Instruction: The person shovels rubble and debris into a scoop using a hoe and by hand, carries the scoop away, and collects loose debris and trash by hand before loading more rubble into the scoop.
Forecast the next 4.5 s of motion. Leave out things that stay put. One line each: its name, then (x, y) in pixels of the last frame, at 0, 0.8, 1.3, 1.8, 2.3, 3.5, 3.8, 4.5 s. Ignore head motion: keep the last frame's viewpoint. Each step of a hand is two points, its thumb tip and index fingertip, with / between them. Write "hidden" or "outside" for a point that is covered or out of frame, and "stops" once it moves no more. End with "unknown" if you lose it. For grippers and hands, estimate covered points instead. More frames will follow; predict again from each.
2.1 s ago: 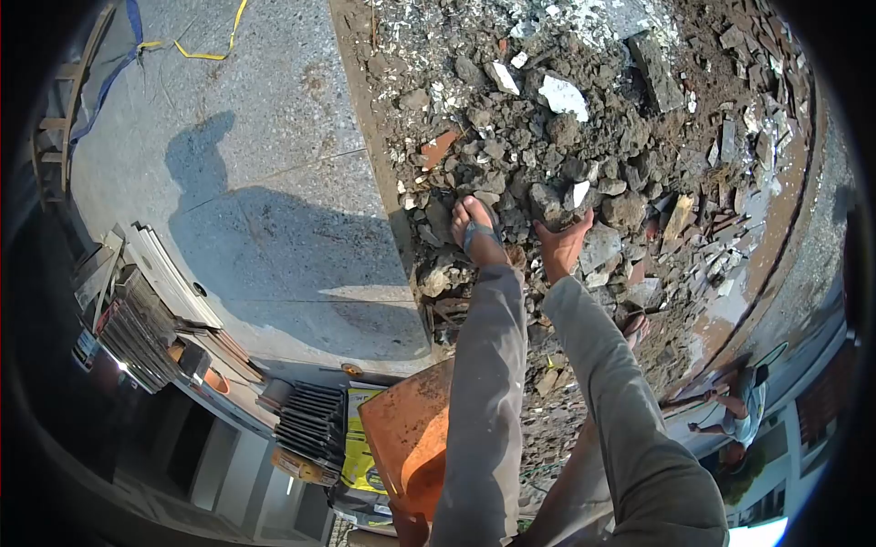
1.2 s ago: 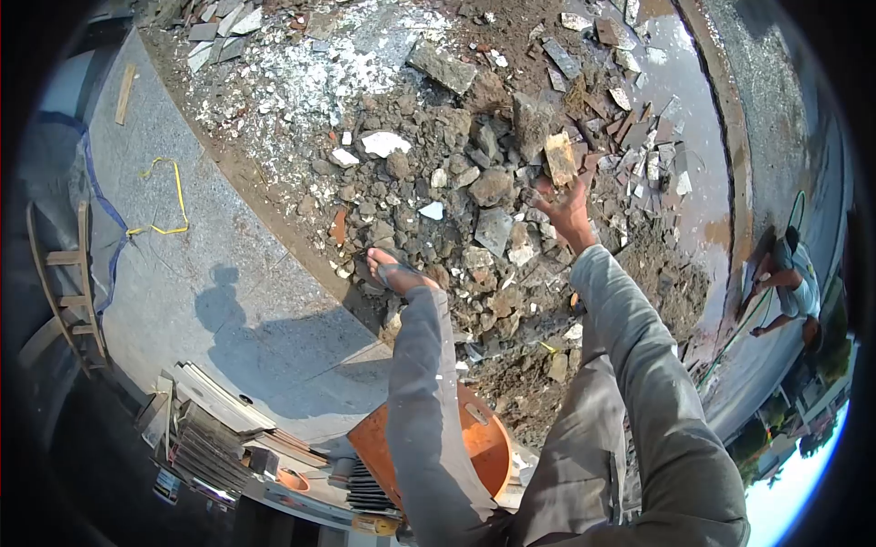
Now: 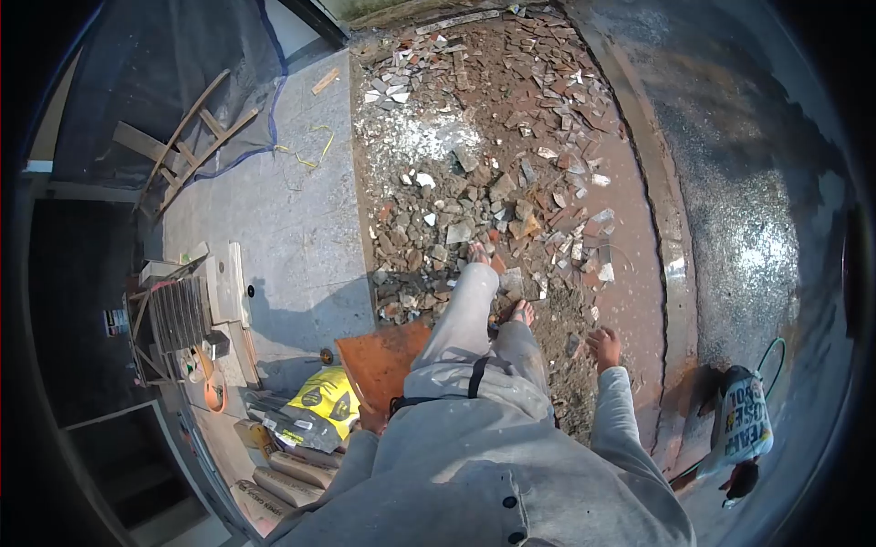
orange plastic scoop: (381, 366) (411, 394) (417, 414) (381, 374) (350, 348) (396, 221) (396, 195) (452, 205)
left hand: (386, 400)/(379, 397) (422, 424)/(405, 429) (426, 431)/(410, 444) (392, 395)/(379, 407) (362, 377)/(350, 383) (404, 188)/(419, 206) (399, 157)/(416, 170) (435, 173)/(453, 183)
right hand: (598, 328)/(598, 325) (579, 275)/(579, 274) (555, 299)/(556, 299) (482, 208)/(485, 209) (369, 140)/(376, 139) (277, 157)/(280, 159) (281, 178)/(284, 179) (370, 279)/(374, 276)

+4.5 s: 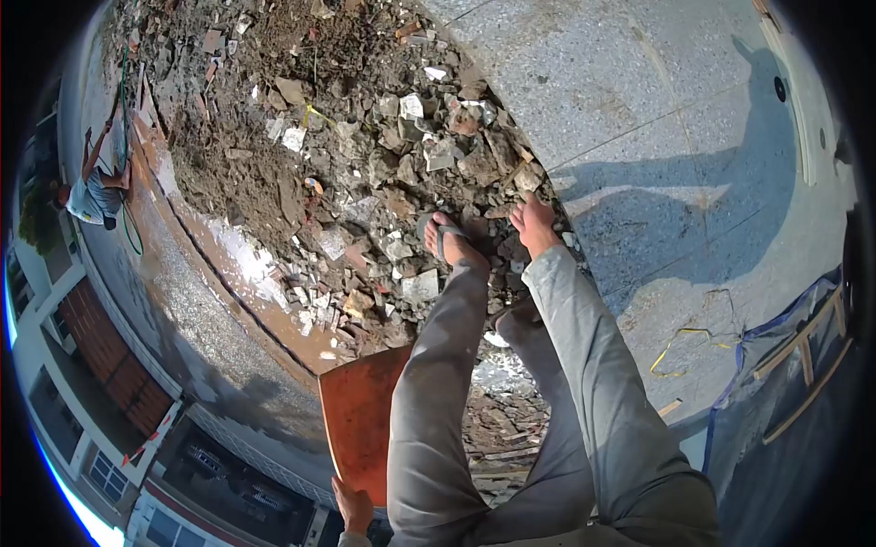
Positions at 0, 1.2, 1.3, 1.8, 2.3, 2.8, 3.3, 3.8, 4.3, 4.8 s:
orange plastic scoop: (359, 421) (299, 392) (303, 400) (334, 433) (316, 415) (299, 435) (237, 458) (149, 399) (111, 302) (51, 181)
short wooden stick: (501, 212) (554, 363) (569, 343) (592, 357) (606, 378) (600, 424) (545, 293) (224, 1) hidden hidden
left hand: (358, 490)/(340, 473) (301, 478)/(282, 453) (303, 484)/(285, 459) (341, 502)/(324, 481) (327, 490)/(308, 469) (304, 496)/(287, 479) (266, 510)/(252, 495) (168, 447)/(168, 442) (112, 340)/(121, 347) (44, 200)/(49, 210)
right hand: (527, 189)/(522, 194) (556, 380)/(576, 358) (569, 369)/(588, 348) (590, 379)/(610, 356) (605, 403)/(623, 380) (599, 443)/(620, 420) (542, 338)/(588, 278) (215, 2)/outside unknown

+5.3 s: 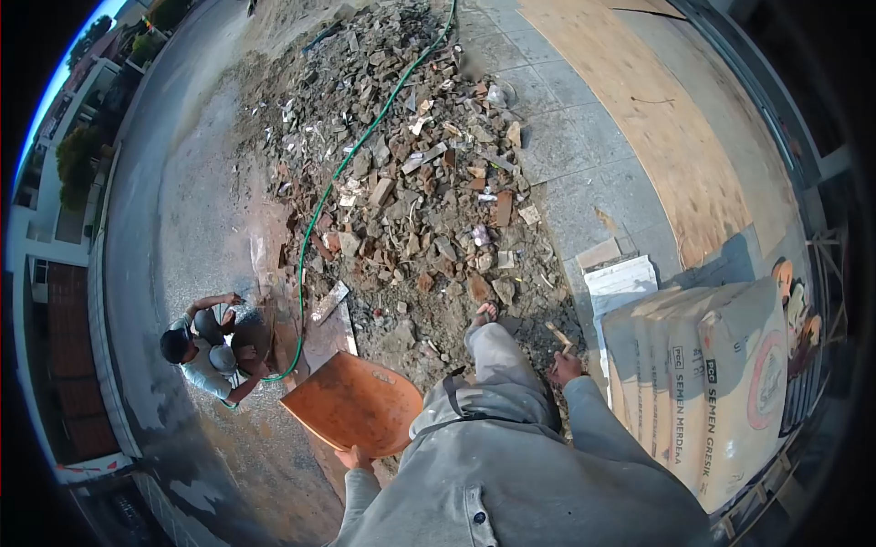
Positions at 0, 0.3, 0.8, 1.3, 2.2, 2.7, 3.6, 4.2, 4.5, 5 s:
orange plastic scoop: (353, 403) (346, 347) (375, 242) (380, 226) (381, 224) (391, 234) (488, 152) (466, 169) (407, 127) (308, 127)
short wooden stick: (561, 338) (521, 251) (478, 217) (472, 199) hidden hidden hidden (515, 4) outside outside
red and silver foil wrapper: hidden (486, 196) (486, 196) (487, 195) (465, 157) (488, 108) (514, 91) (513, 26) (456, 1) outside
clear plastic bag: (498, 96) (498, 96) (498, 96) (498, 96) (498, 96) (498, 96) (504, 84) (489, 26) (438, 4) outside
left hand: (356, 433)/(340, 434) (345, 381)/(334, 379) (446, 208)/(445, 203) (451, 202)/(450, 197) (365, 224)/(358, 228) (445, 206)/(436, 201) (495, 151)/(479, 161) (521, 159)/(492, 173) (441, 110)/(418, 131) (321, 122)/(308, 139)
right hand: (555, 346)/(554, 352) (516, 258)/(521, 267) (479, 221)/(486, 217) (482, 194)/(481, 187) (461, 145)/(467, 141) (480, 97)/(485, 98) (508, 79)/(510, 79) (500, 11)/(498, 17) outside outside

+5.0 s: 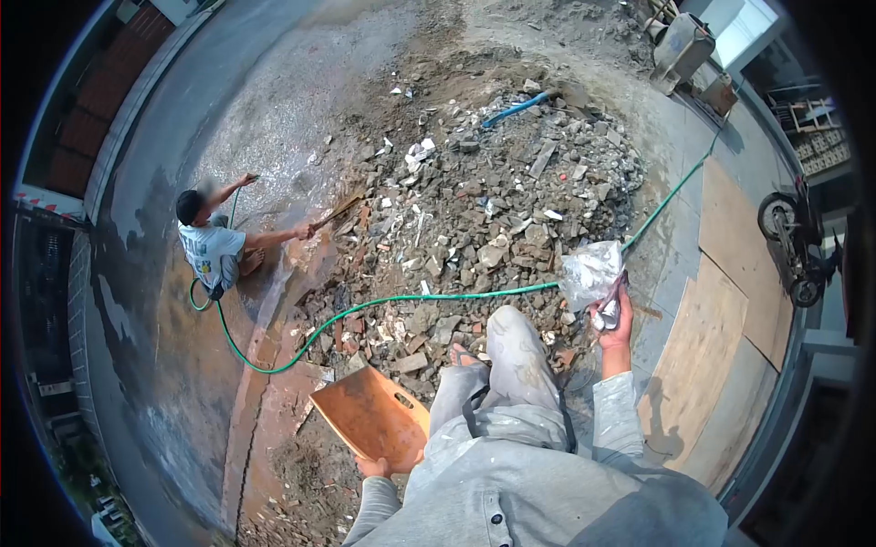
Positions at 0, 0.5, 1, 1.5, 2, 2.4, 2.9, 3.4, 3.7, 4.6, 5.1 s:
orange plastic scoop: (372, 414) (350, 330) (344, 180) (330, 100) (324, 34) (336, 12) outside outside outside outside outside
short wooden stick: (647, 312) hidden hidden hidden hidden hidden hidden hidden outside outside outside
red and silver foil wrapper: (606, 309) (563, 121) outside outside outside outside outside outside outside outside hidden
clear plastic bag: (590, 273) (550, 103) outside outside outside outside outside outside outside outside hidden
left hand: (378, 456)/(360, 448) (356, 354)/(350, 351) (351, 194)/(344, 200) (331, 105)/(324, 109) (318, 36)/(308, 38) (332, 10)/(328, 16) outside outside outside outside outside
right hand: (625, 283)/(613, 272) (580, 103)/(568, 92) outside outside outside unknown

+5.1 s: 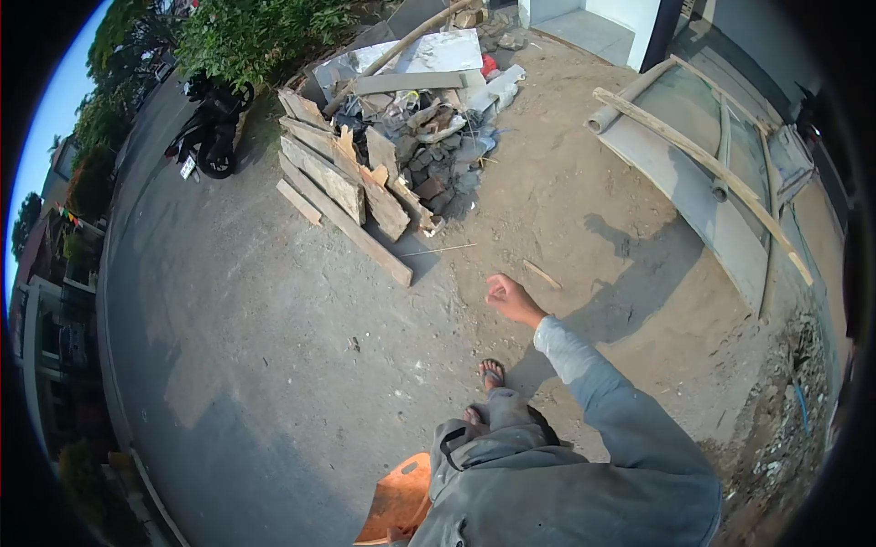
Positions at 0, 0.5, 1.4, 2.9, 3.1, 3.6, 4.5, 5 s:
orange plastic scoop: (397, 503) (473, 487) (580, 444) (739, 433) (752, 436) (769, 443) (792, 457) (803, 463)
left hand: (406, 499)/(394, 500) (459, 393)/(453, 378) (570, 476)/(578, 462) (744, 448)/(743, 444) (757, 453)/(757, 446) (774, 455)/(774, 448) (802, 458)/(800, 456) unknown
right hand: (494, 302)/(497, 287) (575, 532)/(576, 532) outside (697, 541)/(694, 539) (721, 538)/(719, 537) (731, 526)/(729, 525) (764, 512)/(761, 511) unknown

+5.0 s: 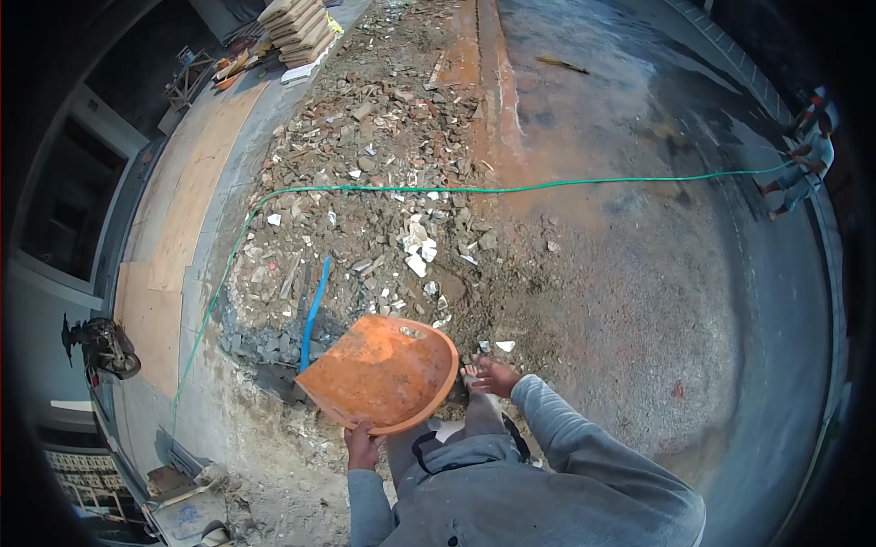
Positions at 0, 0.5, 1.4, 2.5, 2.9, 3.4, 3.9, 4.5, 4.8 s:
orange plastic scoop: (381, 372) (398, 348) (533, 362) (455, 337) (435, 329) stops
flat brown scrap piece: hidden hidden hidden hidden hidden (317, 258) (301, 270) (328, 290) (311, 392)
left hand: (369, 421)/(359, 412) (362, 402)/(357, 388) (360, 466)/(362, 466) (419, 463)/(418, 464) (359, 411)/(357, 408) (310, 337)/(314, 338) (317, 357)/(320, 359) (323, 304)/(325, 304) (325, 413)/(325, 408)
right hand: (476, 355)/(474, 361) (448, 374)/(443, 372) (523, 390)/(523, 385) (473, 331)/(480, 329) (389, 298)/(389, 289) (311, 287)/(317, 281) (303, 274)/(307, 266) (335, 285)/(338, 281) (404, 294)/(406, 293)

